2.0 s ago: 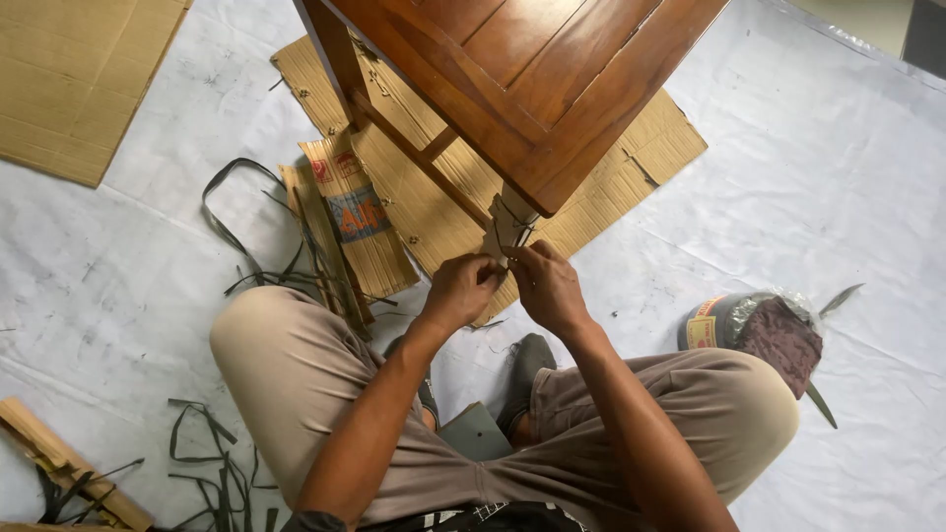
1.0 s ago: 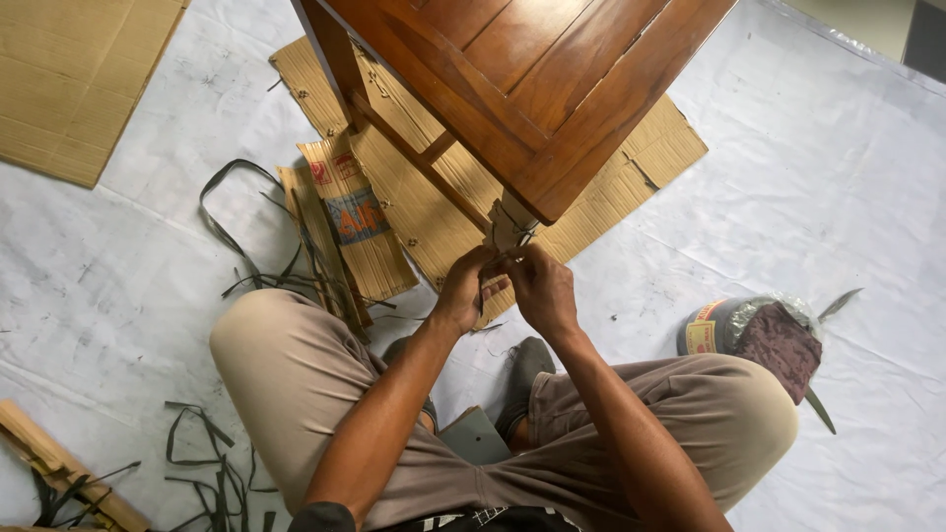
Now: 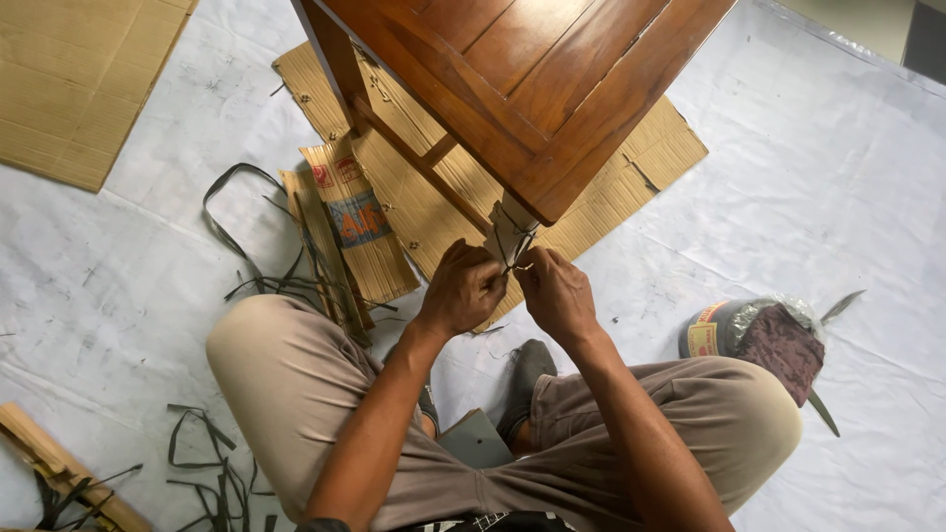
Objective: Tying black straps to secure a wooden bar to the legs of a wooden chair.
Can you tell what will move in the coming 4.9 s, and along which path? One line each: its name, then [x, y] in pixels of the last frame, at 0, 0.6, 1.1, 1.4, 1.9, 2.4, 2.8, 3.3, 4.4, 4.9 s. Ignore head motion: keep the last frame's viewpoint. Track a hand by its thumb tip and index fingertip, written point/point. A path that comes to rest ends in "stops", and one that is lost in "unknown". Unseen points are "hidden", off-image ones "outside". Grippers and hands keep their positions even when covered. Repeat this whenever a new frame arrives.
thin black strap: [508, 263] [511, 247] [516, 245] [514, 243] [513, 244] [517, 246] [515, 240] [511, 249] [513, 258] [510, 251]
left hand: [505, 276]/[492, 287] [484, 255]/[476, 265] [485, 260]/[478, 270] [501, 257]/[494, 242] [502, 255]/[503, 256] [509, 264]/[515, 262] [503, 255]/[511, 247] [509, 267]/[508, 264] [509, 254]/[504, 258] [505, 256]/[499, 258]
right hand: [522, 275]/[520, 264] [544, 255]/[549, 255] [558, 249]/[559, 248] [545, 253]/[538, 247] [531, 249]/[531, 248] [536, 241]/[542, 242] [532, 254]/[526, 251] [517, 262]/[509, 249] [506, 265]/[502, 266] [511, 261]/[515, 261]

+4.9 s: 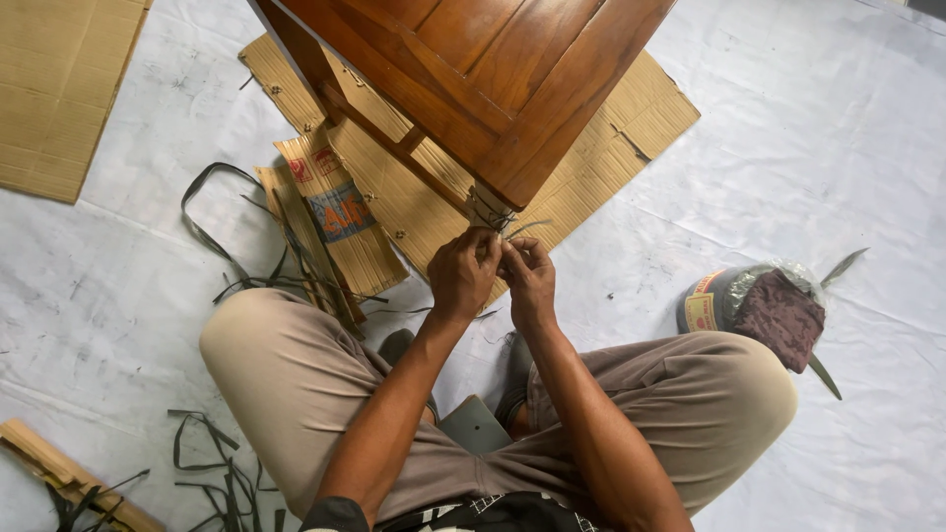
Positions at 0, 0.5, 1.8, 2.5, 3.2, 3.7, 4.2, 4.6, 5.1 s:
left hand: [498, 239]/[492, 241] [500, 241]/[496, 241] [499, 226]/[492, 228] [495, 219]/[491, 221] [508, 228]/[498, 232] [476, 221]/[471, 222] [423, 284]/[420, 287] [420, 317]/[417, 316] [415, 282]/[415, 280]
right hand: [505, 243]/[509, 244] [505, 245]/[505, 234] [495, 249]/[500, 240] [496, 242]/[496, 239] [495, 253]/[494, 248] [491, 261]/[491, 263] [451, 319]/[446, 309] [447, 315]/[444, 303] [429, 311]/[434, 299]

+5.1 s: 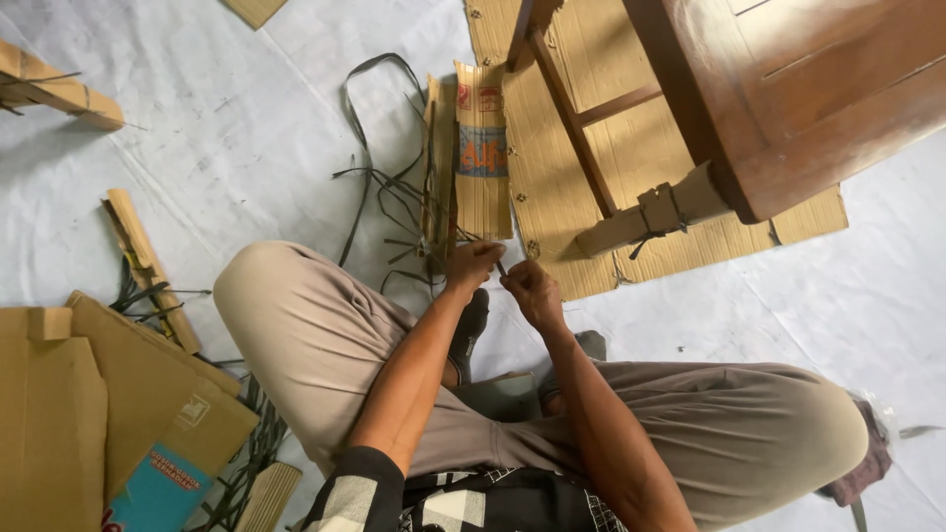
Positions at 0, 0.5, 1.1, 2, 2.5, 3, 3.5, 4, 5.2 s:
thin black strap: [500, 266] [568, 270] [647, 296] [613, 234] [600, 265] [601, 265] [597, 266] [603, 255] [605, 251]
left hand: [501, 250]/[499, 248] [563, 264]/[573, 258] [620, 187]/[630, 175] [590, 216]/[580, 224] [599, 250]/[592, 252] [617, 266]/[604, 263] [598, 279]/[596, 272] [576, 264]/[586, 262] [596, 252]/[592, 248]
right hand: [503, 283]/[510, 274] [566, 273]/[568, 277] [694, 233]/[692, 226] [640, 244]/[637, 254] [616, 269]/[612, 272] [593, 272]/[593, 276] [604, 256]/[605, 260] stops

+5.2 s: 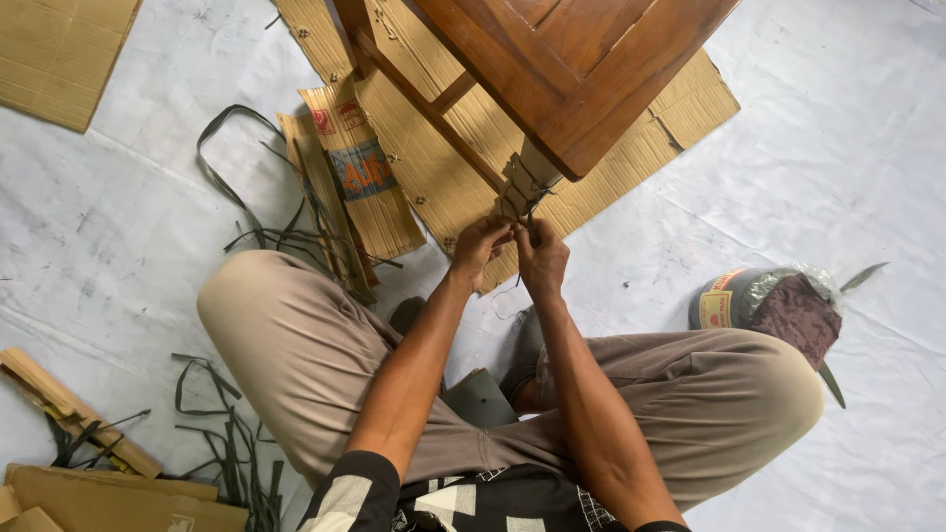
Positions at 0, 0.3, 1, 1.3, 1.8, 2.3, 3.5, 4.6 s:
left hand: [510, 225]/[507, 222] [509, 239]/[511, 224] [500, 216]/[491, 224] [492, 210]/[490, 219] [507, 241]/[508, 228] [521, 239]/[519, 230] [505, 211]/[509, 219] [518, 217]/[519, 219]
right hand: [517, 227]/[523, 231] [515, 228]/[515, 233] [531, 220]/[537, 224] [535, 220]/[541, 225] [533, 231]/[538, 233] [518, 240]/[515, 238] [514, 229]/[515, 227] [515, 223]/[517, 221]

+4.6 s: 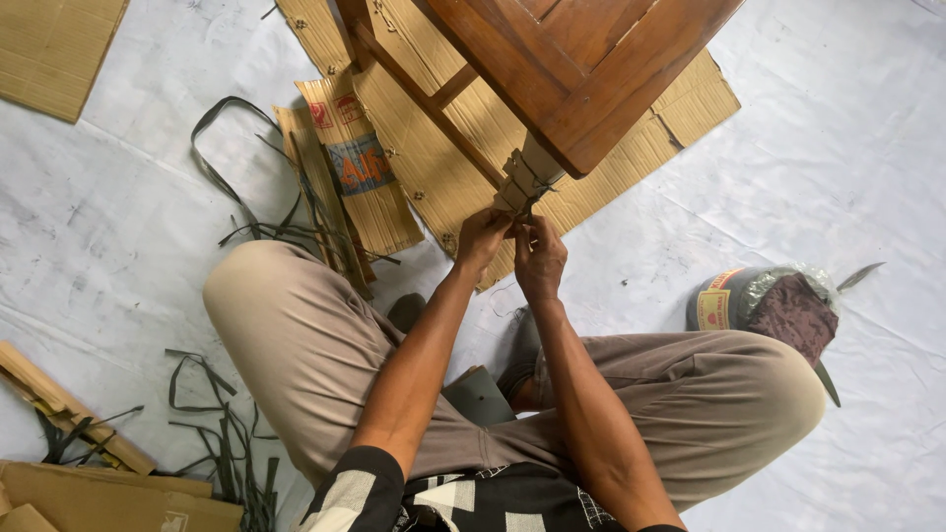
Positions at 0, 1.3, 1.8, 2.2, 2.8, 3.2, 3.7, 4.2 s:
left hand: [518, 217]/[519, 219] [510, 227]/[508, 223] [501, 215]/[497, 212] [505, 209]/[501, 208] [517, 221]/[514, 216] [514, 220]/[516, 222] [495, 221]/[495, 224] [412, 241]/[408, 239]
right hand: [516, 223]/[518, 222] [515, 228]/[516, 227] [522, 226]/[529, 229] [525, 229]/[531, 232] [519, 232]/[524, 232] [521, 239]/[527, 235] [505, 255]/[514, 250] [462, 270]/[470, 264]

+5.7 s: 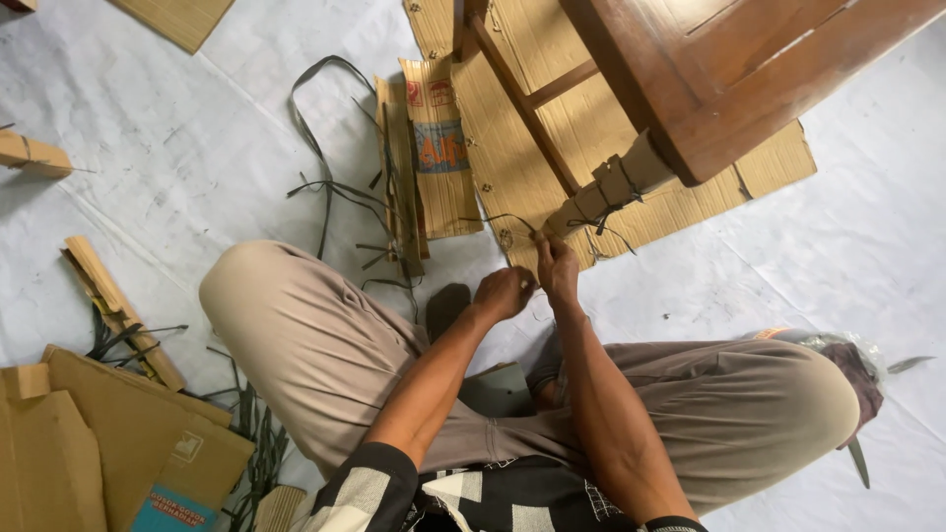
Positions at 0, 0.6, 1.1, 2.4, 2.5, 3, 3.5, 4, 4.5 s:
thin black strap: [526, 226] [545, 258] [597, 309] [564, 218] [563, 221] [548, 246] [549, 257] [558, 256] [550, 260]
left hand: [531, 287]/[533, 287] [558, 244]/[550, 258] [526, 199]/[524, 202] [534, 213]/[532, 211] [536, 220]/[533, 218] [540, 246]/[533, 240] [555, 257]/[548, 255] [553, 262]/[550, 256] [552, 274]/[551, 260]
right hand: [539, 233]/[534, 235] [553, 262]/[552, 255] [625, 263]/[620, 266] [601, 228]/[599, 232] [598, 233]/[597, 232] [566, 255]/[562, 257] [549, 271]/[545, 275] [570, 258]/[570, 249] [563, 255]/[563, 250]

